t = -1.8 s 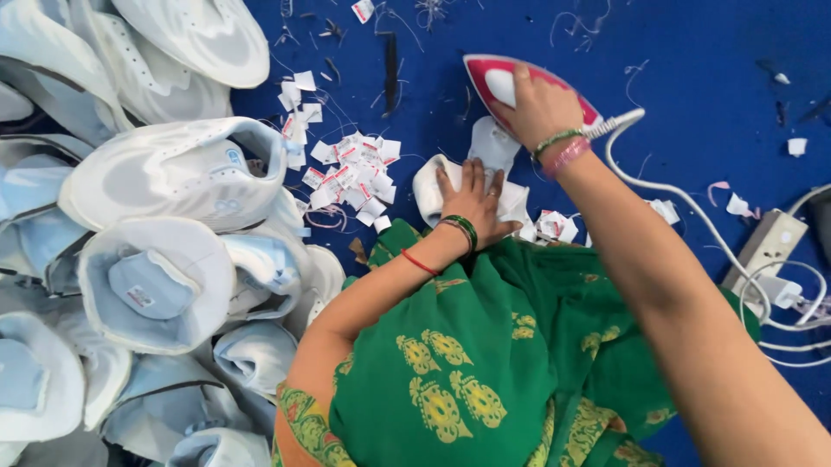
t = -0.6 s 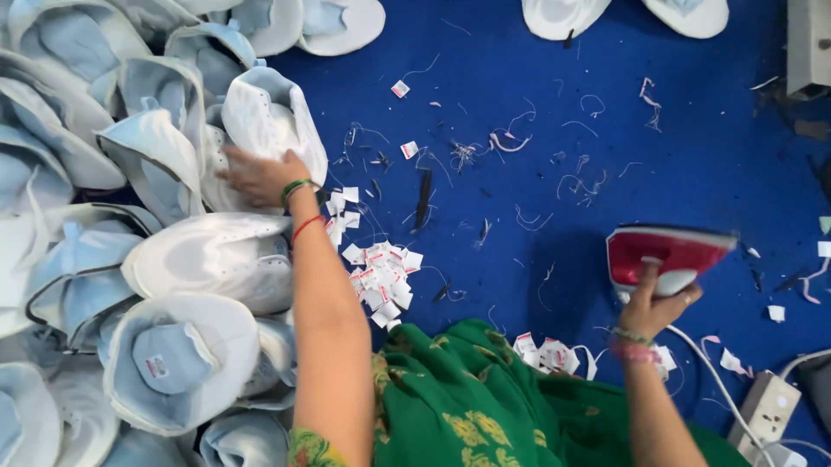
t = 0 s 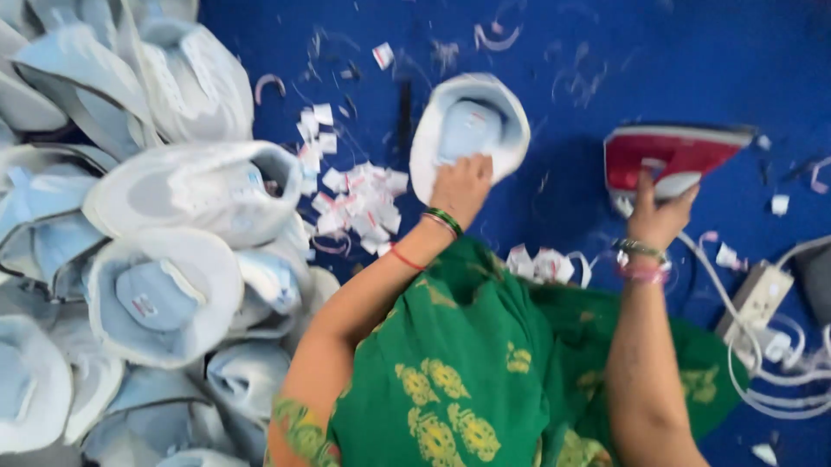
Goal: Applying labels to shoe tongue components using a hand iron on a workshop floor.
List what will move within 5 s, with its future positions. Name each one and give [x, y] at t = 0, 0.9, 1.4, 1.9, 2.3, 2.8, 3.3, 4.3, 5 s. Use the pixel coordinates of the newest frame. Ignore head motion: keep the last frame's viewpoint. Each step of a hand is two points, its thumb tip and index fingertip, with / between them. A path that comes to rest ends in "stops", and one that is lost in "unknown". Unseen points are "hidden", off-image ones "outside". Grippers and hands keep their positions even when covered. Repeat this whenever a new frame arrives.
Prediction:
red and white hand iron: [669, 158] [690, 136] [683, 146] [683, 146] [683, 146] [683, 146] [689, 128] [542, 161] [544, 162]
white shoe upper with blue tongue: [470, 134] [492, 150] [515, 188] [543, 208] [548, 198] [514, 203] [501, 195] [492, 213] [489, 210]
small white and red label: hidden [495, 128] [527, 150] [537, 169] [577, 162] [526, 157] stops
left hand: [475, 178]/[481, 153] [477, 159]/[460, 115] [507, 194]/[483, 191] [512, 225]/[472, 222] [529, 225]/[505, 210] [506, 191]/[505, 164] [507, 207]/[502, 178] [500, 213]/[498, 189] [495, 211]/[501, 190]
right hand: [641, 177]/[682, 174] [661, 175]/[703, 161] [592, 226]/[555, 196] [608, 291]/[580, 235] [609, 263]/[615, 216] [486, 251]/[487, 229] [667, 149]/[705, 149] [523, 149]/[535, 120] [526, 150]/[540, 116]

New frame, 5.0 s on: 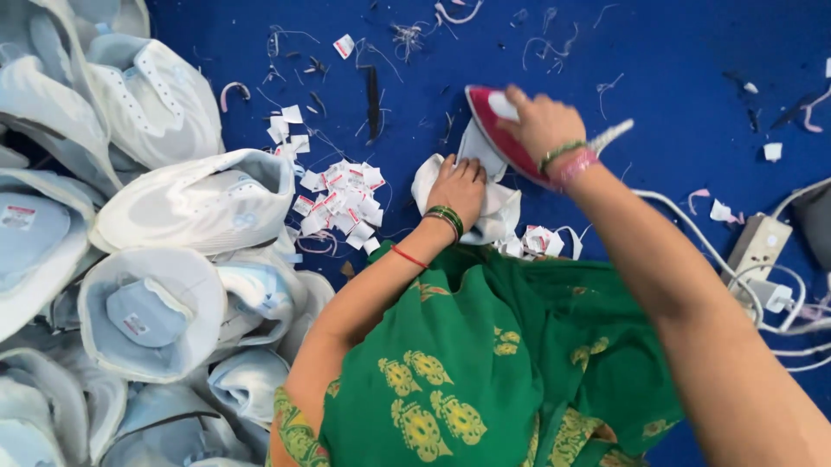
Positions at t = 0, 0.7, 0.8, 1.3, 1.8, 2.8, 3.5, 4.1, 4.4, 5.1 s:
red and white hand iron: [517, 132] [639, 83] [637, 82] [636, 97] stops
small white and red label: hidden hidden hidden hidden hidden hidden hidden [548, 214] [506, 136] [502, 138]
left hand: [477, 188]/[481, 167] [479, 188]/[484, 167] [478, 188]/[482, 167] [478, 189]/[482, 165] [481, 188]/[481, 173] [478, 184]/[481, 163] [483, 201]/[489, 182] [482, 192]/[488, 172] [485, 191]/[491, 163] [505, 197]/[487, 146]
right hand: [500, 122]/[511, 85] [630, 99]/[656, 96] [611, 123]/[649, 115] [493, 135]/[496, 136] [493, 137]/[494, 127] unknown

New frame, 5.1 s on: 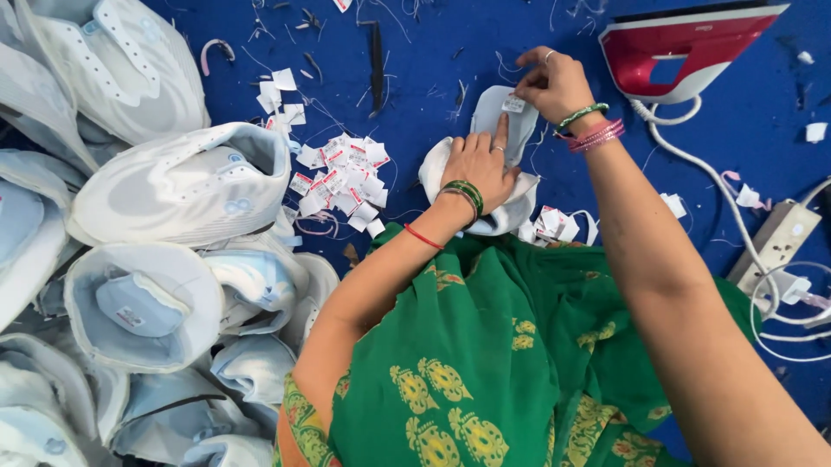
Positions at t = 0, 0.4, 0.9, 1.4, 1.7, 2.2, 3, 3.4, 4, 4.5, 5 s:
red and white hand iron: [682, 54] [682, 54] [682, 54] [682, 54] [682, 54] [567, 117] [544, 102] [594, 45] [695, 36] [632, 32] [646, 105]
white shoe upper with blue tongue: [130, 67] [130, 67] [130, 67] [130, 67] [130, 67] [130, 67] [130, 67] [130, 67] [130, 67] [124, 42] [299, 62]
left hand: [517, 172]/[498, 114] [520, 169]/[502, 111] [512, 166]/[501, 113] [510, 164]/[499, 110] [511, 162]/[502, 107] [518, 166]/[506, 109] [528, 201]/[505, 149] [522, 195]/[508, 145] outside [178, 75]/[109, 40] unknown
right hand: [521, 91]/[520, 65] [518, 97]/[515, 67] [520, 112]/[512, 101] [522, 108]/[518, 92] [637, 93]/[703, 101] [538, 108]/[571, 67] [517, 78]/[544, 48] [554, 50]/[590, 13] [686, 53]/[718, 40] [647, 43]/[682, 14] [631, 93]/[665, 72]

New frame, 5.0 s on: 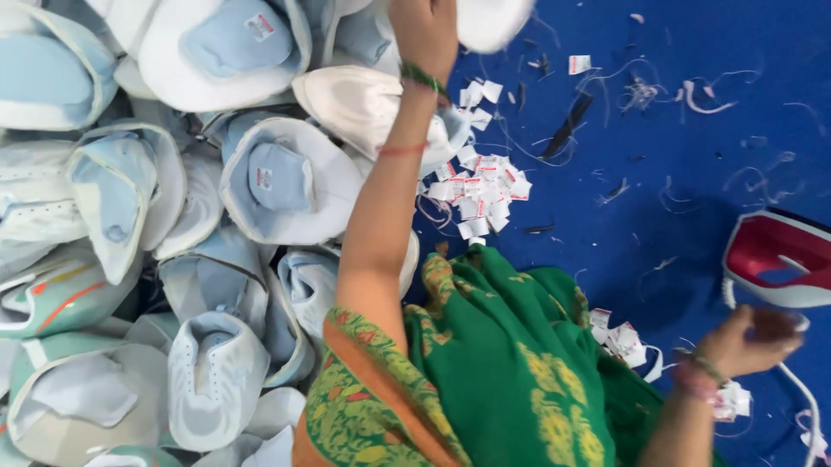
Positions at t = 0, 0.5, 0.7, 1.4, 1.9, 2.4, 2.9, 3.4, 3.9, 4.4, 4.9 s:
red and white hand iron: [783, 259] [783, 259] [783, 259] [783, 259] [783, 259] [783, 259] [783, 259] [767, 303] [665, 276] [657, 268] [689, 256]
white shoe upper with blue tongue: [527, 119] [731, 269] [743, 307] [591, 299] [578, 291] [569, 289] [567, 287] [571, 291] [562, 282] [566, 278] [569, 278]
right hand: [728, 302]/[768, 304] [725, 299]/[715, 266] [719, 323]/[697, 285] [553, 331]/[567, 311] [588, 346]/[592, 339] [607, 257]/[613, 253] [630, 269]/[639, 268] [735, 289]/[767, 295] [619, 254]/[663, 250] [622, 242]/[660, 242] [634, 234]/[673, 232]

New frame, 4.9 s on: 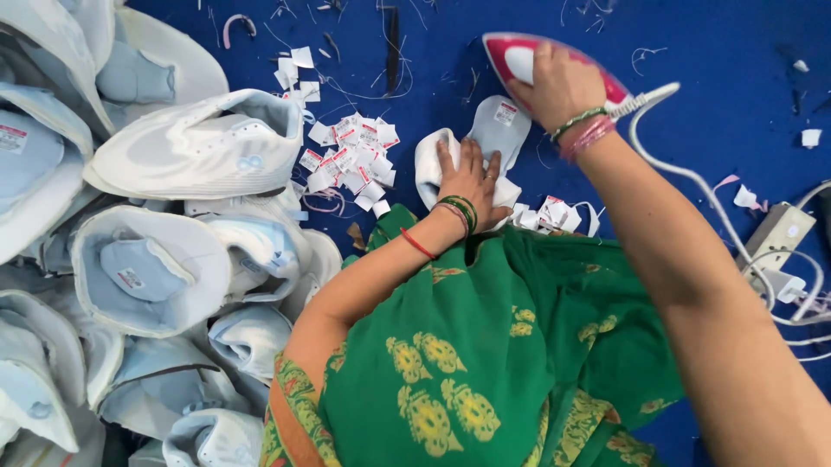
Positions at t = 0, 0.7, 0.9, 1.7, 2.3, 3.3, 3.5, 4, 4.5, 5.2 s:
red and white hand iron: [552, 78] [630, 53] outside [667, 50] [738, 137] [738, 137] [738, 137] [627, 92] [558, 103] [703, 65]
white shoe upper with blue tongue: [470, 166] [488, 120] hidden hidden hidden hidden hidden hidden hidden hidden
white shoe upper with blue tongue: [32, 166] [32, 166] [32, 166] [59, 90] [607, 126] [490, 168] [484, 162] stops
left hand: [511, 212]/[495, 152] [512, 74]/[495, 39] unknown
right hand: [510, 84]/[545, 57] [612, 51]/[651, 39] [678, 24]/outside [627, 119]/[666, 99] [624, 175]/[617, 136] [575, 200]/[609, 173] [644, 190]/[679, 186] [601, 102]/[640, 86] [515, 113]/[550, 83] [698, 58]/[728, 55]

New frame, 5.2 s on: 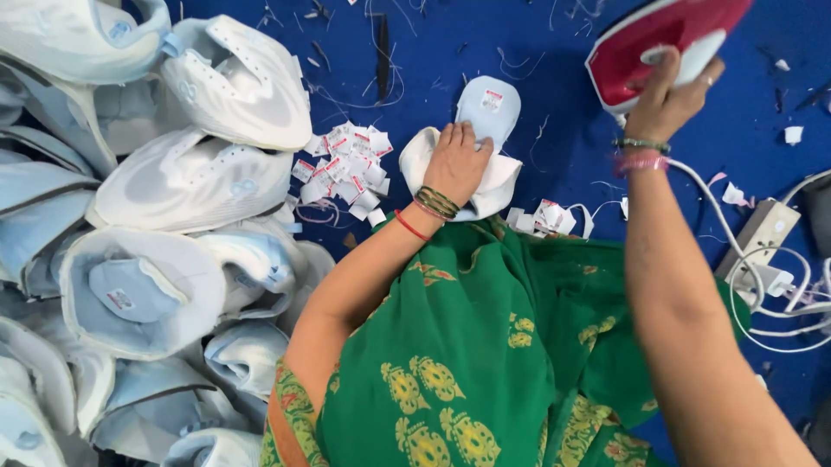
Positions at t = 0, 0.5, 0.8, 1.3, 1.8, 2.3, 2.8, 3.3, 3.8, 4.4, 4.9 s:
red and white hand iron: [662, 54] [649, 79] [649, 79] [649, 79] [649, 79] [650, 74] [516, 103] [524, 110] [554, 49] [624, 105] [639, 98]
left hand: [478, 153]/[483, 135] [477, 152]/[486, 136] [480, 152]/[485, 137] [477, 151]/[476, 142] [474, 161]/[479, 145] [478, 164]/[484, 149] [480, 164]/[482, 151] [481, 162]/[482, 151] [477, 164]/[481, 149] [481, 172]/[487, 159] [486, 163]/[491, 150]
right hand: [662, 49]/[691, 46] [590, 145]/[609, 143] [498, 113]/[498, 108] [490, 108]/[489, 95] [510, 47]/[511, 38] [625, 103]/[659, 99] [510, 100]/[533, 74] [495, 116]/[530, 89] [547, 50]/[585, 32] [609, 128]/[634, 118] [510, 138]/[511, 131]

